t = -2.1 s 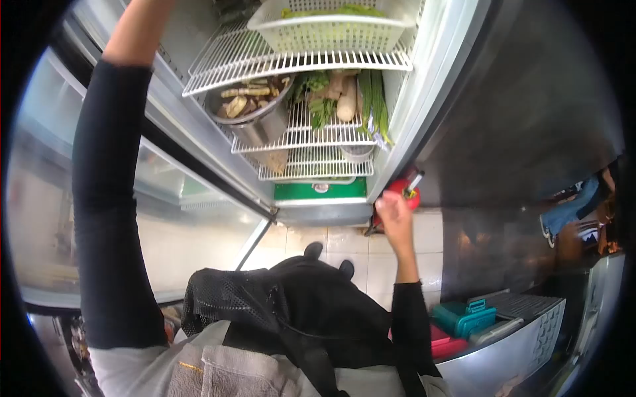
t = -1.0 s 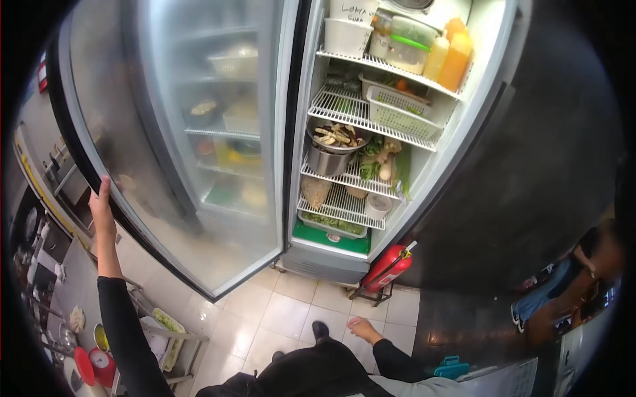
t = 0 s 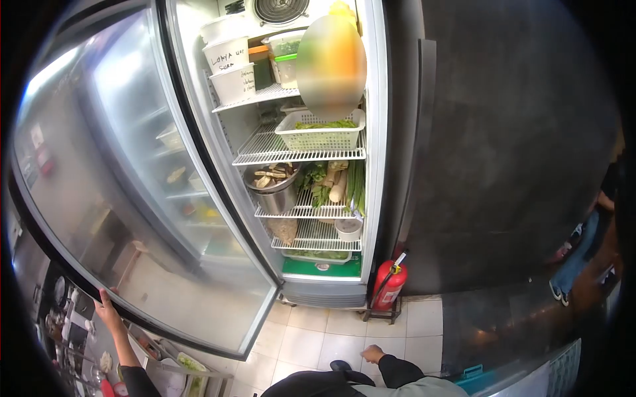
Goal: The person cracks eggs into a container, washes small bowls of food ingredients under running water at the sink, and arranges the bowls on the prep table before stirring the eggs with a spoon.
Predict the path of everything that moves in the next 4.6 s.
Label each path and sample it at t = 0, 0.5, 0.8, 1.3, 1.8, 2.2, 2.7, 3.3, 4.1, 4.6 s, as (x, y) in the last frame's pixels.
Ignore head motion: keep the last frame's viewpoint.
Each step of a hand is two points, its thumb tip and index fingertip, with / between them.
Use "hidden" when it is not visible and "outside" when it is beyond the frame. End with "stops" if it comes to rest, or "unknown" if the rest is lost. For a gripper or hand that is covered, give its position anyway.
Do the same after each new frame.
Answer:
glass refrigerator door: (139, 194) (124, 213) (122, 227) (168, 314) hidden hidden hidden hidden hidden hidden
left hand: (100, 289)/(104, 287) (112, 304)/(112, 302) (119, 307)/(117, 304) (170, 396)/(158, 381) outside outside outside unknown
right hand: (359, 354)/(365, 358) (363, 352)/(369, 357) (360, 344)/(367, 347) (309, 355)/(308, 353) (258, 392)/(255, 391) outside outside unknown

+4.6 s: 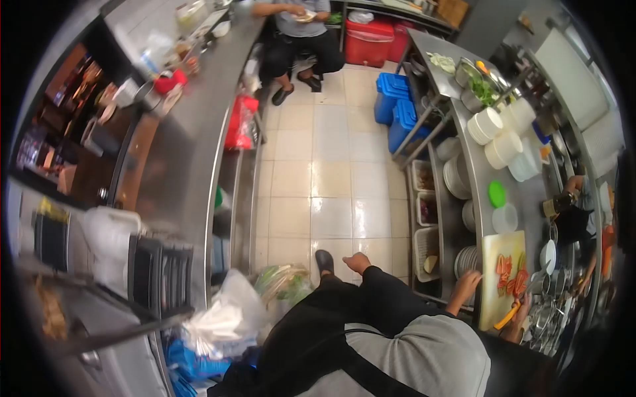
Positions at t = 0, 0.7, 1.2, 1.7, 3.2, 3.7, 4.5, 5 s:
white paper cup: hidden hidden hidden hidden (196, 9) (194, 2) outside outside
white paper cup: hidden hidden hidden hidden (197, 3) outside outside (370, 4)
left hand: (257, 320)/(262, 325) (271, 191)/(272, 198) (294, 91)/(290, 94) (252, 54)/(254, 63) (204, 2)/(190, 7) outside outside outside/(382, 1)
right hand: (342, 257)/(352, 262) (383, 198)/(387, 202) (400, 150)/(400, 150) (381, 71)/(382, 75) (322, 46)/(321, 49) (320, 44)/(320, 46) outside outside/(380, 1)

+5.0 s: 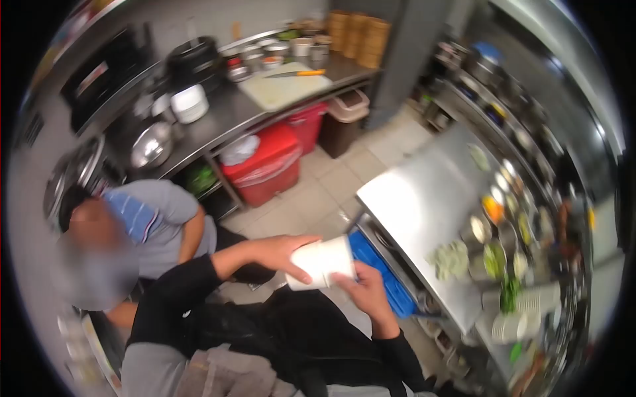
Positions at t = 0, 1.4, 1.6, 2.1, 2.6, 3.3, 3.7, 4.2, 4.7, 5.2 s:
white paper cup: (332, 260) (268, 71) (269, 72) (269, 66) (290, 75) stops
white paper cup: (303, 269) (235, 100) stops
white egg: hidden hidden hidden (257, 41) (317, 53) (310, 59) (311, 63) (289, 48) (290, 55) (290, 57)
white egg: hidden hidden hidden hidden hidden (270, 76) (269, 64) (281, 56) (282, 65) (282, 66)
left hand: (304, 279)/(321, 236) (257, 85)/(245, 75) (271, 78)/(271, 76) (273, 59)/(269, 55) (258, 55)/(252, 53) (273, 75)/(268, 79) (280, 62)/(276, 64) (290, 56)/(288, 53) (290, 64)/(286, 62) (290, 65)/(287, 64)
right hand: (336, 276)/(334, 271) (305, 68)/(300, 61) (278, 48)/(276, 48) (257, 46)/(257, 44) (319, 62)/(316, 65) (312, 69)/(309, 64) (311, 73)/(308, 68) (292, 54)/(289, 54) (291, 62)/(289, 60) (291, 64)/(289, 61)

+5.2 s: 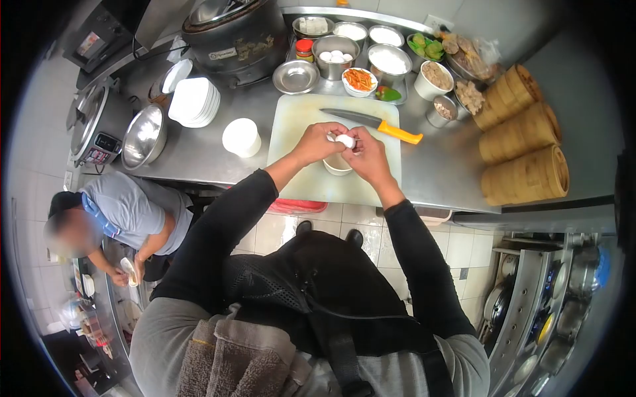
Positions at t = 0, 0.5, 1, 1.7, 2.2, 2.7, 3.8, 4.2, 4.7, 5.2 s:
small steel bowl: (296, 78) (296, 78) (296, 78) (296, 76) (310, 71) (423, 179) stops
white egg: (345, 141) (348, 141) (354, 137) (366, 129) (436, 152) (448, 181) (428, 168) stops
white egg: (330, 138) (326, 136) (327, 134) hidden hidden hidden (386, 182) (441, 169) (439, 176) (441, 162)
left hand: (343, 147)/(346, 135) (337, 146)/(343, 135) (345, 143)/(338, 134) (299, 92)/(298, 86) (309, 79)/(309, 76) (411, 190)/(417, 188) (388, 149)/(396, 143) (437, 174)/(448, 166) (430, 175)/(445, 171) (448, 158)/(446, 154)
right hand: (345, 148)/(350, 136) (352, 149)/(352, 134) (361, 145)/(358, 130) (374, 136)/(373, 124) (439, 162)/(442, 152) (453, 188)/(456, 179) (383, 185)/(389, 170) (441, 175)/(446, 168) (442, 186)/(447, 174) (451, 163)/(449, 160)

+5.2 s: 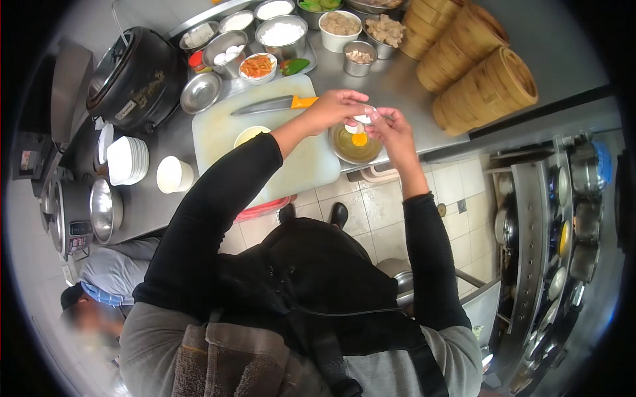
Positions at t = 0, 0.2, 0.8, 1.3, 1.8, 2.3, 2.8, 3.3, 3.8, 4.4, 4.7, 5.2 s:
small steel bowl: (357, 140) (357, 140) (357, 140) (357, 140) (357, 140) (357, 140) (343, 133) (259, 117) (276, 117) (381, 118) stops
white egg: (353, 128) (353, 128) (352, 128) (395, 113) hidden hidden hidden hidden hidden hidden hidden hidden
white egg: (364, 116) (354, 104) (275, 104) (332, 132) (383, 190) hidden hidden hidden hidden hidden hidden hidden
left hand: (367, 110)/(367, 104) (350, 96)/(354, 95) (275, 77)/(287, 90) (336, 108)/(347, 123) (387, 182)/(389, 183) (389, 180)/(391, 180) (316, 217)/(323, 204) (220, 240)/(221, 234) (204, 226)/(206, 220) (155, 212)/(154, 209) (137, 184)/(133, 180) (162, 238)/(156, 234)
right hand: (375, 113)/(375, 110) (367, 111)/(369, 110) (354, 133)/(358, 116) (399, 122)/(396, 117) (401, 161)/(397, 160) (423, 159)/(421, 159) (370, 132)/(374, 135) (285, 122)/(291, 121) (296, 128)/(301, 131) (399, 129)/(406, 134) (284, 75)/(287, 72) (220, 60)/(208, 60)

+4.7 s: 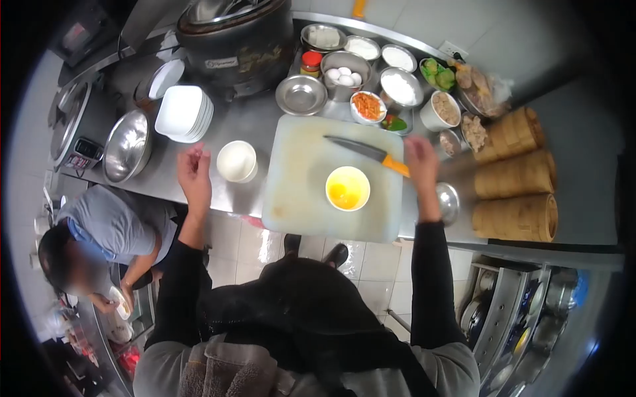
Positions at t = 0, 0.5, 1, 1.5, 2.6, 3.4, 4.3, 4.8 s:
white egg: hidden hidden hidden (319, 134) (393, 212) (367, 194) (370, 186) (409, 263)
white egg: hidden hidden hidden (304, 139) (351, 197) (348, 192) (339, 188) (358, 186)
left hand: (206, 155)/(203, 149) (204, 226)/(200, 218) (271, 187)/(275, 181) (307, 130)/(316, 123) (366, 207)/(377, 190) (358, 203)/(369, 185) (361, 181)/(356, 175) (359, 178)/(364, 175)
right hand: (409, 143)/(411, 141) (339, 78)/(326, 69) (339, 78)/(328, 66) (320, 132)/(306, 106) (387, 219)/(390, 196) (368, 208)/(371, 190) (367, 191)/(370, 177) (416, 261)/(411, 254)

